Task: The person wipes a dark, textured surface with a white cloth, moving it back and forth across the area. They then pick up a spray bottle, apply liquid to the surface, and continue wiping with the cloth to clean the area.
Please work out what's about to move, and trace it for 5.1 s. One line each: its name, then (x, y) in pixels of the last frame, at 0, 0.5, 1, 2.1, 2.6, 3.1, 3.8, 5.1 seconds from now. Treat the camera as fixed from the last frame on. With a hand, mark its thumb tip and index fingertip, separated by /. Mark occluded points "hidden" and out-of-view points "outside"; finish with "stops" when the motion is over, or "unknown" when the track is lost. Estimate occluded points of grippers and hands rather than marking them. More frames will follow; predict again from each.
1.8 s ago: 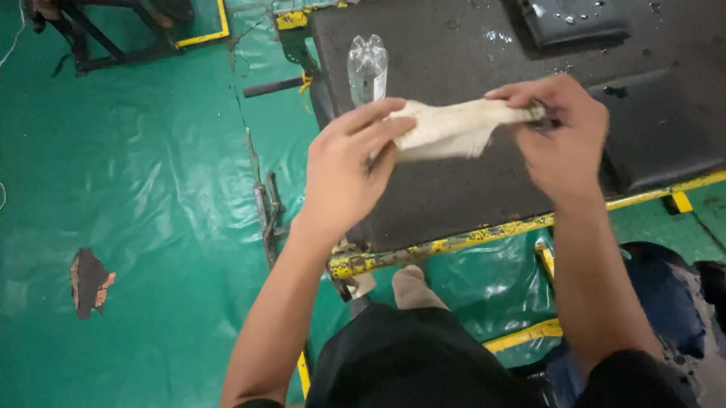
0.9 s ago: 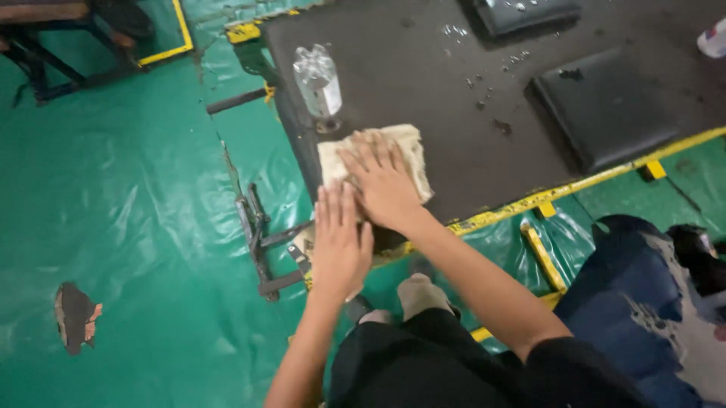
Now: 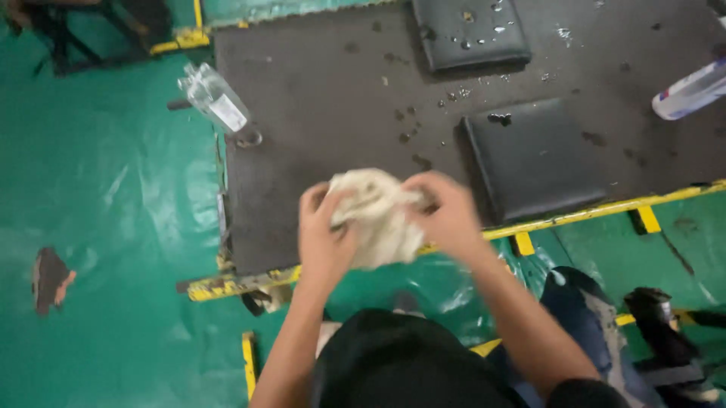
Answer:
white woven cloth: (374, 215) (422, 191) (406, 92) (467, 150) (431, 156) (401, 113) (403, 161) (427, 151)
left hand: (346, 224)/(348, 195) (465, 202)/(441, 158) (436, 82)/(421, 48) (465, 168)/(457, 136) (405, 154)/(374, 108) (385, 167)/(362, 124) (378, 149)/(355, 113) (452, 143)/(427, 110)
right hand: (401, 210)/(405, 188) (478, 162)/(486, 130) (484, 153)/(490, 130) (471, 167)/(487, 100) (439, 160)/(450, 114) (391, 141)/(388, 104) (407, 200)/(390, 156) (485, 154)/(488, 123)

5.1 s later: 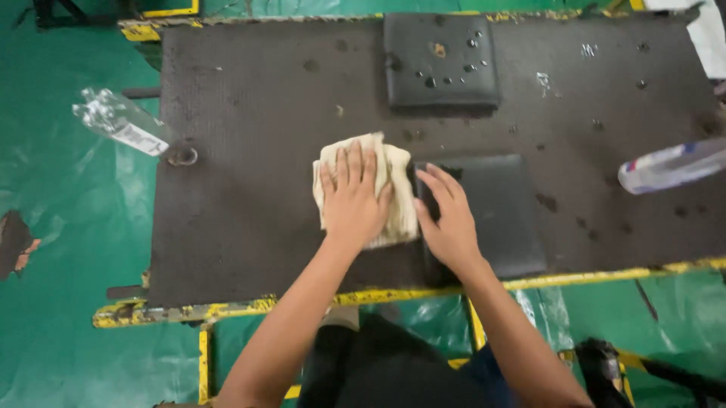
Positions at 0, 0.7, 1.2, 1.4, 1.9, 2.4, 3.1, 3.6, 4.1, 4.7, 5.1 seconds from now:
white woven cloth: (365, 190) (350, 61) (347, 136) (333, 182) (288, 196) (221, 95) (289, 204) (306, 89) (276, 152) (284, 192) (307, 196)
left hand: (391, 186)/(370, 149) (369, 49)/(352, 8) (362, 151)/(357, 111) (349, 213)/(336, 168) (268, 219)/(265, 193) (172, 123)/(148, 58) (235, 274)/(231, 216) (239, 267)/(230, 210) (230, 249)/(211, 195) (221, 246)/(205, 195) (226, 245)/(210, 201)
right hand: (417, 204)/(421, 174) (431, 201)/(433, 182) (427, 200)/(429, 184) (412, 200)/(416, 182) (315, 220)/(310, 191) (280, 131)/(286, 106) (263, 241)/(257, 196) (278, 98)/(274, 71) (255, 181)/(240, 143) (293, 178)/(308, 150) (286, 187)/(310, 146)

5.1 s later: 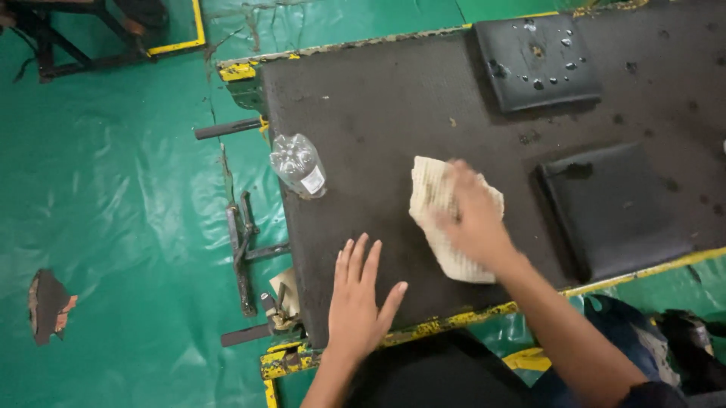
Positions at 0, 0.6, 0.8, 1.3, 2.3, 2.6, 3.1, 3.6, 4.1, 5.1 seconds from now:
white woven cloth: (456, 218) (451, 261) (460, 205) (437, 248) (484, 74) (478, 190) (436, 226) (438, 215) (440, 262) (429, 228)
left hand: (403, 285)/(375, 242) (418, 237)/(430, 218) (397, 217)/(421, 185) (398, 338)/(417, 310) (453, 17)/(443, 19) (435, 281)/(447, 247) (407, 268)/(402, 247) (408, 273)/(396, 244) (379, 317)/(385, 298) (386, 240)/(380, 208)
right hand: (430, 213)/(449, 168) (474, 246)/(466, 207) (530, 219)/(525, 188) (416, 276)/(427, 234) (586, 45)/(593, 37) (548, 282)/(522, 247) (499, 283)/(484, 256) (457, 294)/(462, 262) (464, 339)/(459, 324) (418, 252)/(405, 218)

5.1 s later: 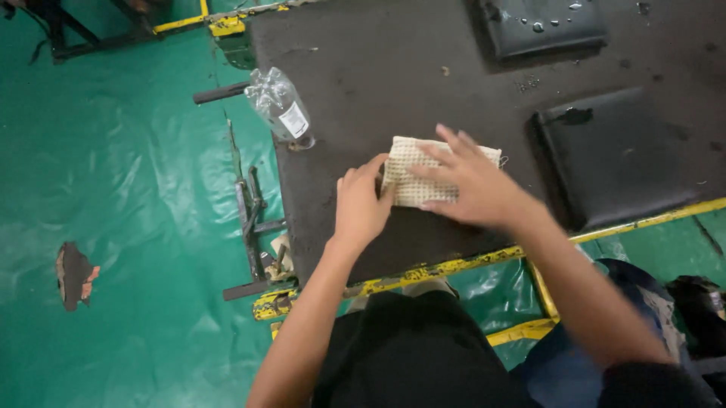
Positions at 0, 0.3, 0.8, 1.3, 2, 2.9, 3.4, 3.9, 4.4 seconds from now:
white woven cloth: (437, 176) (437, 184) (393, 205) (506, 171) (439, 23) (450, 227) (409, 82) (513, 250) (251, 260)
left hand: (392, 190)/(386, 157) (387, 185)/(384, 162) (342, 220)/(329, 195) (357, 224)/(346, 198) (413, 225)/(385, 187) (397, 244)/(374, 202) (392, 256)/(368, 216) (385, 259)/(359, 221) (305, 275)/(268, 243)
right hand: (425, 200)/(411, 166) (405, 213)/(398, 170) (374, 227)/(373, 177) (475, 206)/(488, 156) (426, 27)/outside (448, 254)/(438, 207) (400, 95)/(406, 58) (503, 273)/(503, 228) (280, 303)/(248, 271)

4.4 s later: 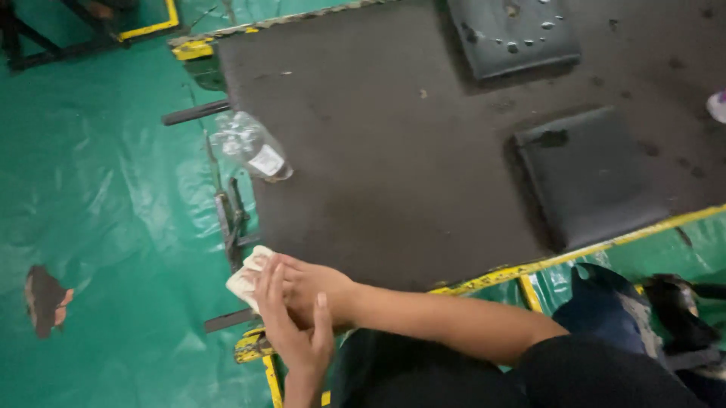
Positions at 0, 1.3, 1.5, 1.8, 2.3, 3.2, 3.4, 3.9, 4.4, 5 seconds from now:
white woven cloth: (259, 281) (406, 147) (442, 236) (452, 105) (403, 94) (266, 260) (311, 248) (610, 237) (499, 138) (425, 270)
left hand: (320, 295)/(281, 265) (367, 276)/(339, 230) (379, 261)/(352, 214) (438, 235)/(413, 188) (451, 227)/(404, 183) (359, 294)/(313, 238) (373, 294)/(330, 242) (442, 247)/(401, 210) (453, 248)/(415, 211) (363, 321)/(335, 268)
right hand: (290, 324)/(257, 293) (414, 172)/(399, 127) (449, 262)/(425, 217) (451, 124)/(446, 81) (405, 122)/(393, 72) (278, 299)/(250, 271) (333, 283)/(311, 250) (620, 253)/(621, 214) (490, 155)/(487, 118) (424, 309)/(412, 262)

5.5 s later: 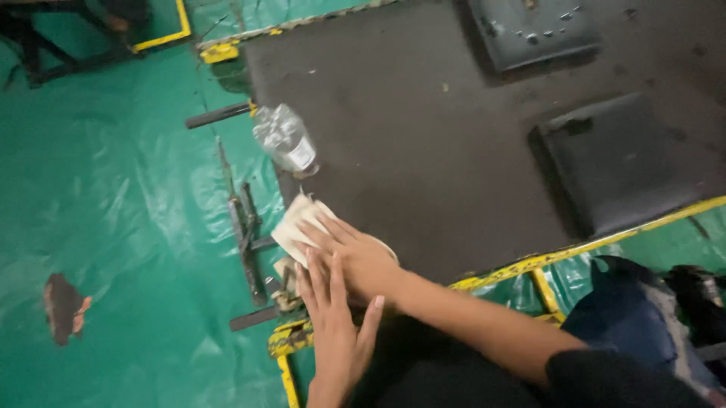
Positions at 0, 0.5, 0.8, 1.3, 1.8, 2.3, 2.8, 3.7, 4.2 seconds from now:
white woven cloth: (318, 235) (477, 147) (450, 31) (358, 126) (530, 195) (349, 240) (572, 202) (605, 120) (678, 111)
left hand: (380, 298)/(336, 253) (460, 252)/(422, 207) (467, 235)/(427, 201) (464, 239)/(426, 206) (456, 260)/(434, 223) (405, 268)/(372, 232) (507, 240)/(475, 203) (592, 206)/(552, 175) (576, 214)/(540, 179)
right hand: (319, 281)/(295, 239) (489, 161)/(491, 126) (455, 37)/(461, 8) (359, 162)/(342, 143) (514, 232)/(508, 182) (369, 294)/(339, 256) (564, 215)/(550, 190) (584, 138)/(578, 99) (651, 110)/(661, 74)

